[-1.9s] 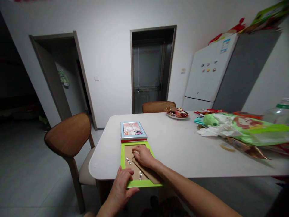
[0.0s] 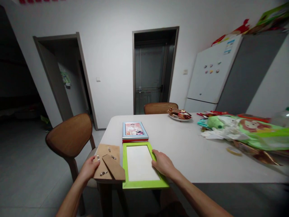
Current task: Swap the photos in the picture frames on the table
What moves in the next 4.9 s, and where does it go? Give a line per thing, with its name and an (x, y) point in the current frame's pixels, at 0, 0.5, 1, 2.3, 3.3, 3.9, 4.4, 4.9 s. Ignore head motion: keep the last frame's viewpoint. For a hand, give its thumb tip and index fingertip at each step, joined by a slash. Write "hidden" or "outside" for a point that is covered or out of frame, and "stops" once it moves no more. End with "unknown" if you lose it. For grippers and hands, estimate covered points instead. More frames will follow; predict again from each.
green picture frame: (141, 163) (146, 161) (148, 163) stops
photo of woman in yellow dress: (141, 163) (144, 159) (128, 158) (122, 147) (149, 161) (146, 162) (150, 160) (149, 163)
left hand: (101, 161)/(101, 158) (138, 172)/(135, 158) (123, 164)/(123, 152) (117, 163)/(120, 153) (141, 182)/(144, 170) (142, 181)/(147, 177) (98, 183)/(103, 167) (100, 181)/(101, 173)
right hand: (155, 161)/(153, 152) (156, 156)/(156, 143) (159, 156)/(159, 144) (133, 150)/(132, 144) (156, 154)/(149, 149) (153, 156)/(155, 154) (134, 159)/(133, 150) (110, 180)/(112, 166)

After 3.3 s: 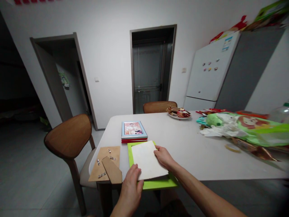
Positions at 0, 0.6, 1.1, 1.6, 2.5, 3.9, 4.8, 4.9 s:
brown backing board with stand: (107, 163) (107, 163) (107, 163) (107, 163) (147, 161) stops
left hand: (140, 181)/(142, 170) (141, 180)/(145, 176) (97, 184)/(102, 168) (99, 182)/(100, 173) (140, 178)/(144, 177) (141, 188)/(142, 174) (141, 187)/(142, 172) (141, 188)/(141, 171)
right hand: (155, 153)/(148, 148) (152, 154)/(154, 152) (133, 158)/(132, 149) (109, 180)/(111, 166) (158, 172)/(151, 164) (155, 157)/(152, 158) (156, 157)/(155, 162) (157, 158)/(156, 163)

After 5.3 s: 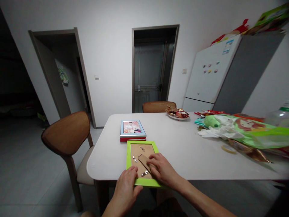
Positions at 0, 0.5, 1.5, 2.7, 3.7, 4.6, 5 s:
green picture frame: (145, 163) (144, 163) (144, 164) (142, 165) (148, 146) (176, 151) (177, 152)
left hand: (138, 186)/(138, 170) (138, 186)/(138, 170) (136, 191)/(136, 171) (137, 192)/(139, 176) (150, 167)/(149, 160) (166, 167)/(166, 159) (142, 156)/(140, 150)
right hand: (151, 165)/(146, 164) (146, 182)/(144, 179) (143, 149)/(141, 152) (145, 179)/(143, 180) (156, 155)/(153, 152) (188, 147)/(184, 142) (142, 139)/(141, 132)

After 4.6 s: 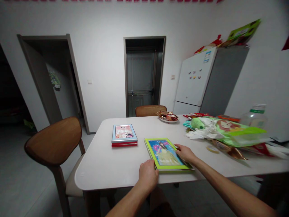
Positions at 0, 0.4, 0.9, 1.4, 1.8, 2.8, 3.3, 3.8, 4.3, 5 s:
light blue picture frame: (124, 133) (124, 133) (121, 142) (127, 150) (131, 166) (129, 169) stops
brown backing board with stand: hidden hidden hidden (123, 149) (128, 165) (127, 168) (127, 168) (124, 169) (125, 169) (127, 167)
pink portrait photo with beige paper back: (124, 133) (124, 133) (121, 141) hidden hidden hidden hidden hidden hidden hidden
left hand: (156, 171)/(156, 163) (133, 161)/(131, 155) (118, 148)/(118, 147) (130, 167)/(133, 153) (140, 190)/(145, 178) (125, 199)/(128, 190) (125, 199)/(127, 190) (125, 201)/(127, 191) (124, 201)/(127, 190) (123, 196)/(128, 179)
right hand: (177, 150)/(174, 145) (134, 144)/(133, 137) (125, 154)/(123, 150) (138, 144)/(134, 140) (144, 167)/(137, 159) (139, 160)/(137, 162) (127, 156)/(126, 157) (119, 164)/(118, 160) (117, 171)/(116, 166) (120, 165)/(117, 162)

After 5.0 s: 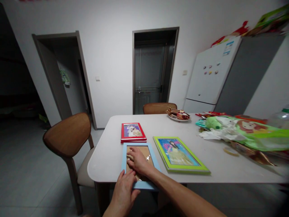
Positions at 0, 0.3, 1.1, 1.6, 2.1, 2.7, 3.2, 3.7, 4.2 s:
light blue picture frame: (140, 165) (140, 164) (139, 165) (142, 166) (140, 164) (143, 163) (144, 161) (147, 162) (144, 164)
brown backing board with stand: (140, 163) (137, 163) (136, 161) (117, 155) (108, 164) (103, 163) stops
pink portrait photo with beige paper back: hidden hidden hidden (141, 162) (140, 162) (142, 162) (136, 154) (126, 166) (129, 167)
left hand: (135, 191)/(139, 175) (134, 190)/(138, 177) (133, 183)/(134, 171) (109, 159)/(105, 154) (100, 167)/(98, 159) (137, 181)/(138, 168) (139, 171)/(142, 154) (116, 175)/(114, 168) (117, 186)/(119, 171)
right hand: (130, 161)/(127, 157) (142, 175)/(136, 172) (143, 167)/(140, 158) (142, 159)/(140, 153) (153, 163)/(151, 155) (156, 159)/(154, 148) (151, 155)/(152, 142) (161, 160)/(157, 148) (158, 162)/(153, 154)

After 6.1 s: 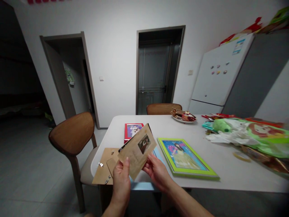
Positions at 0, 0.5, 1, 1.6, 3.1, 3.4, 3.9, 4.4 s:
light blue picture frame: (148, 172) (148, 172) (148, 172) (148, 172) (148, 172) (148, 172) (145, 166) (146, 166)
brown backing board with stand: (107, 165) (107, 165) (107, 165) (107, 165) (146, 164) stops
pink portrait photo with beige paper back: (138, 151) (150, 162) (146, 162) (144, 163) hidden hidden hidden hidden
left hand: (126, 156)/(129, 151) (140, 179)/(137, 165) (139, 179)/(141, 174) (142, 187)/(139, 171) (146, 180)/(146, 169) (142, 178)/(143, 176) (147, 195)/(141, 181) (146, 193)/(142, 177)
right hand: (146, 153)/(142, 150) (158, 155)/(151, 149) (153, 155)/(152, 153) (146, 164)/(144, 158) (163, 178)/(157, 168) (160, 180)/(154, 170) (157, 169)/(152, 163) (154, 160)/(153, 163)

